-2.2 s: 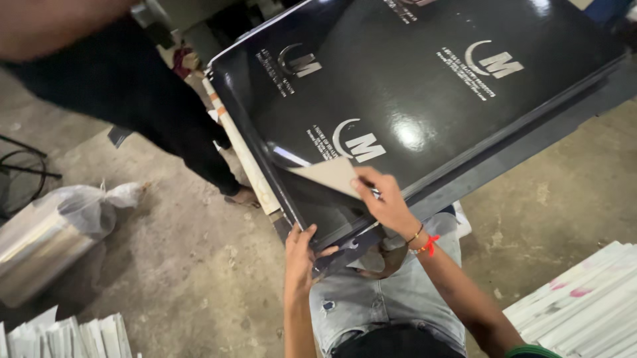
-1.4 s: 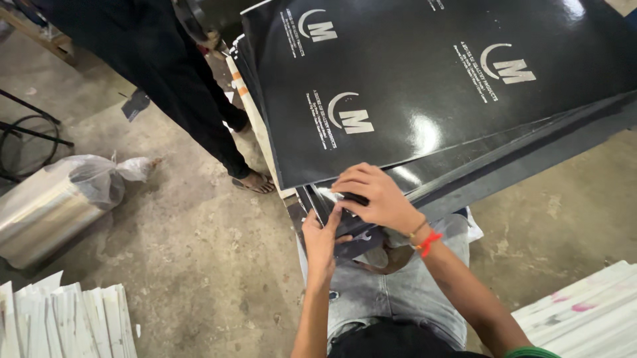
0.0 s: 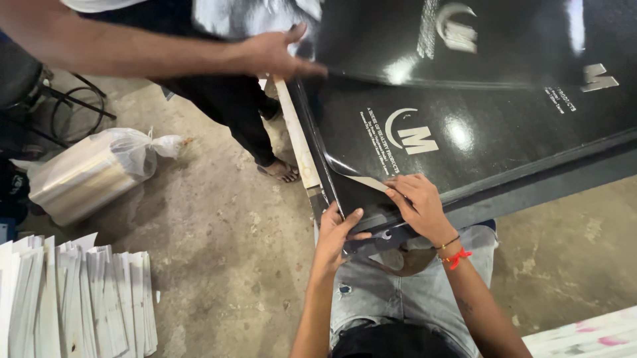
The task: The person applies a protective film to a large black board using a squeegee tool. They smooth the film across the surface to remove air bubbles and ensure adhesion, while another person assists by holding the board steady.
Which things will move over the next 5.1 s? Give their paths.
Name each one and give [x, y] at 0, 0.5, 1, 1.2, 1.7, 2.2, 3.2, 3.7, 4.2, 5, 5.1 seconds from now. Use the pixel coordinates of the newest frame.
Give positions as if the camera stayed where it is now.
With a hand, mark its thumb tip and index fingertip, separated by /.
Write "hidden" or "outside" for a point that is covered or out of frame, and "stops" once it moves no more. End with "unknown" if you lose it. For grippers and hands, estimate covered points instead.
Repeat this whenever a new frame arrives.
glossy black printed sheet: [468, 119] [475, 69] [478, 76] [476, 71] [476, 71] [476, 71] hidden hidden hidden hidden hidden
glossy black printed sheet: hidden hidden hidden [487, 175] [479, 172] [490, 165] [483, 83] [489, 69] stops
glossy black printed sheet: hidden hidden hidden hidden hidden hidden hidden [473, 177] [475, 173] [476, 154] [476, 135]
left hand: [361, 210]/[360, 199] [362, 211]/[362, 199] [363, 213]/[362, 200] [366, 208]/[362, 202] [347, 199]/[357, 197] [352, 209]/[357, 198] [359, 206]/[361, 195] [363, 202]/[361, 202] [344, 197]/[359, 197] stops
right hand: [388, 191]/[386, 185] [401, 149]/[395, 142] [373, 201]/[369, 189] [388, 224]/[385, 194] [395, 187]/[396, 184] [401, 165]/[401, 162] [362, 193]/[356, 185] [382, 222]/[379, 195] [385, 208]/[381, 195] [385, 204]/[383, 193] [386, 195]/[383, 187]

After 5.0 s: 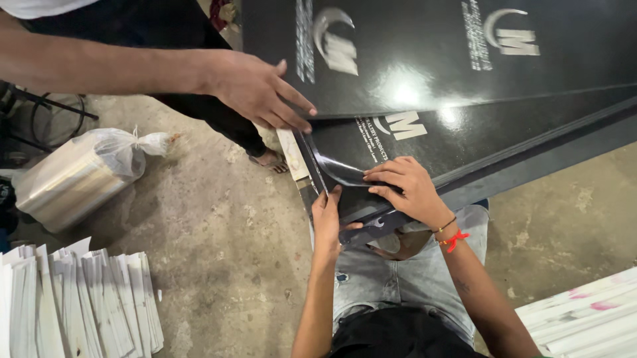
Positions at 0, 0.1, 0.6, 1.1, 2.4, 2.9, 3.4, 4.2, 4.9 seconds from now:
glossy black printed sheet: [458, 134] [457, 114] [460, 63] [432, 46] [432, 46] hidden hidden hidden hidden
glossy black printed sheet: hidden hidden hidden [444, 155] [430, 148] [440, 68] [441, 55] [429, 19] [429, 19]
glossy black printed sheet: hidden hidden hidden hidden hidden hidden hidden [443, 151] [459, 134]
left hand: [335, 187]/[344, 184] [335, 188]/[344, 185] [341, 190]/[348, 186] [347, 194]/[345, 184] [335, 186]/[343, 182] [343, 194]/[343, 181] [344, 195]/[345, 184] [348, 185]/[346, 184] [326, 183]/[342, 182]
right hand: [372, 191]/[369, 180] [372, 182]/[369, 174] [342, 177]/[328, 164] [361, 189]/[360, 179] [369, 186]/[368, 178] [384, 139]/[386, 136] [327, 175]/[320, 163] [362, 200]/[361, 175] [373, 182]/[374, 172]

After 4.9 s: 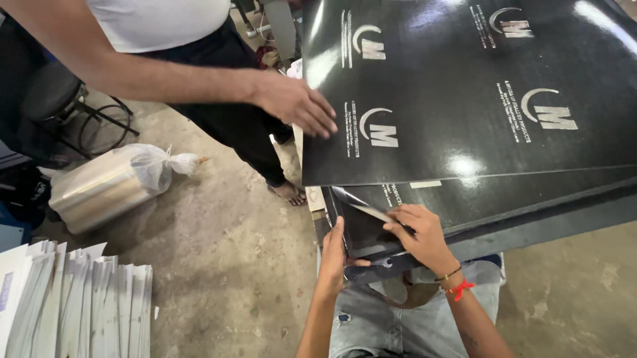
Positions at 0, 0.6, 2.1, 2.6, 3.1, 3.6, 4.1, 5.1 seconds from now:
glossy black printed sheet: [473, 194] [466, 103] [462, 92] [462, 92] hidden hidden hidden hidden
glossy black printed sheet: hidden hidden [466, 208] [465, 196] [479, 114] [467, 111] stops
left hand: [340, 220]/[355, 222] [358, 234]/[360, 218] [358, 224]/[365, 223] [360, 228]/[362, 222] [354, 231]/[359, 221] [360, 231]/[359, 224] [358, 227]/[357, 227] [351, 225]/[359, 223]
right hand: [385, 226]/[388, 216] [379, 189]/[373, 178] [394, 214]/[398, 214] [393, 216]/[395, 210] [419, 180]/[415, 173] [363, 219]/[361, 206] [386, 241]/[389, 217] [396, 224]/[395, 216]

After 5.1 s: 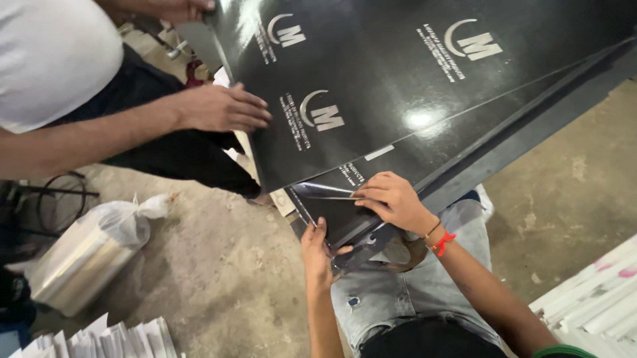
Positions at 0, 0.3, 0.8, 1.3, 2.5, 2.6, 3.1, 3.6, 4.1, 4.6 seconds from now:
glossy black printed sheet: [418, 154] [417, 122] [387, 97] [354, 82] [354, 82] [354, 82] hidden hidden hidden hidden
glossy black printed sheet: hidden hidden hidden [418, 174] [415, 161] [411, 160] [392, 72] [390, 79] [389, 74] [389, 74]
left hand: [321, 219]/[328, 213] [321, 216]/[329, 212] [326, 223]/[329, 210] [328, 216]/[330, 215] [324, 216]/[331, 210] [328, 218]/[332, 211] [326, 220]/[331, 209] [327, 221]/[329, 212] [331, 214]/[330, 210] [308, 217]/[324, 210]
right hand: [360, 205]/[356, 197] [354, 171]/[353, 166] [325, 217]/[316, 202] [354, 229]/[346, 205] [357, 210]/[358, 203] [358, 207]/[359, 201] [355, 161]/[348, 153] [327, 217]/[325, 208] [354, 230]/[349, 206] [354, 219]/[357, 206]

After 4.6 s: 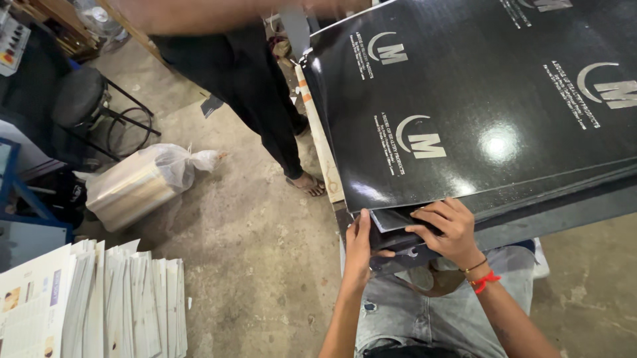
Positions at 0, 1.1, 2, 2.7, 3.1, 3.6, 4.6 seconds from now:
glossy black printed sheet: [488, 202] [480, 144] [426, 64] [426, 64] [426, 64] hidden hidden
glossy black printed sheet: hidden hidden [463, 192] [472, 188] [469, 176] [458, 105] [464, 89]
left hand: [362, 212]/[377, 211] [385, 226]/[383, 215] [387, 225]/[382, 217] [380, 219]/[387, 215] [389, 228]/[390, 215] [384, 229]/[385, 219] [390, 226]/[385, 222]
right hand: [408, 227]/[416, 215] [428, 173]/[419, 160] [397, 231]/[397, 213] [412, 225]/[414, 213] [416, 212]/[417, 204] [422, 194]/[410, 181] [399, 239]/[402, 210]

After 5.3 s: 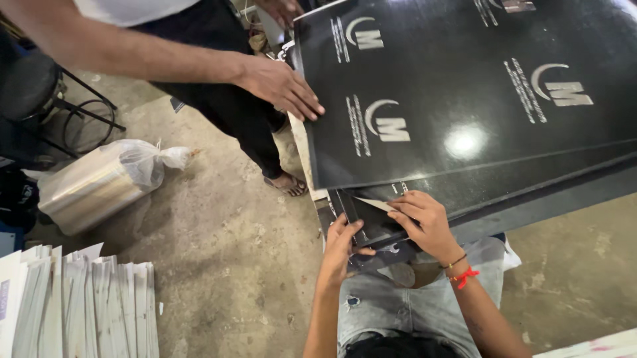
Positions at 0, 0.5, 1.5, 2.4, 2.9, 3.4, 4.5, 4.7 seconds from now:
glossy black printed sheet: [473, 184] [471, 161] [459, 100] [459, 100] [459, 100] hidden hidden hidden
glossy black printed sheet: hidden hidden [458, 199] [470, 197] [471, 180] [467, 112] [459, 101] [459, 101]
right hand: [391, 214]/[391, 204] [392, 209]/[395, 204] [366, 221]/[359, 203] [387, 238]/[393, 214] [388, 234]/[395, 214] [416, 178]/[416, 175] [379, 238]/[380, 214] [376, 241]/[375, 215]

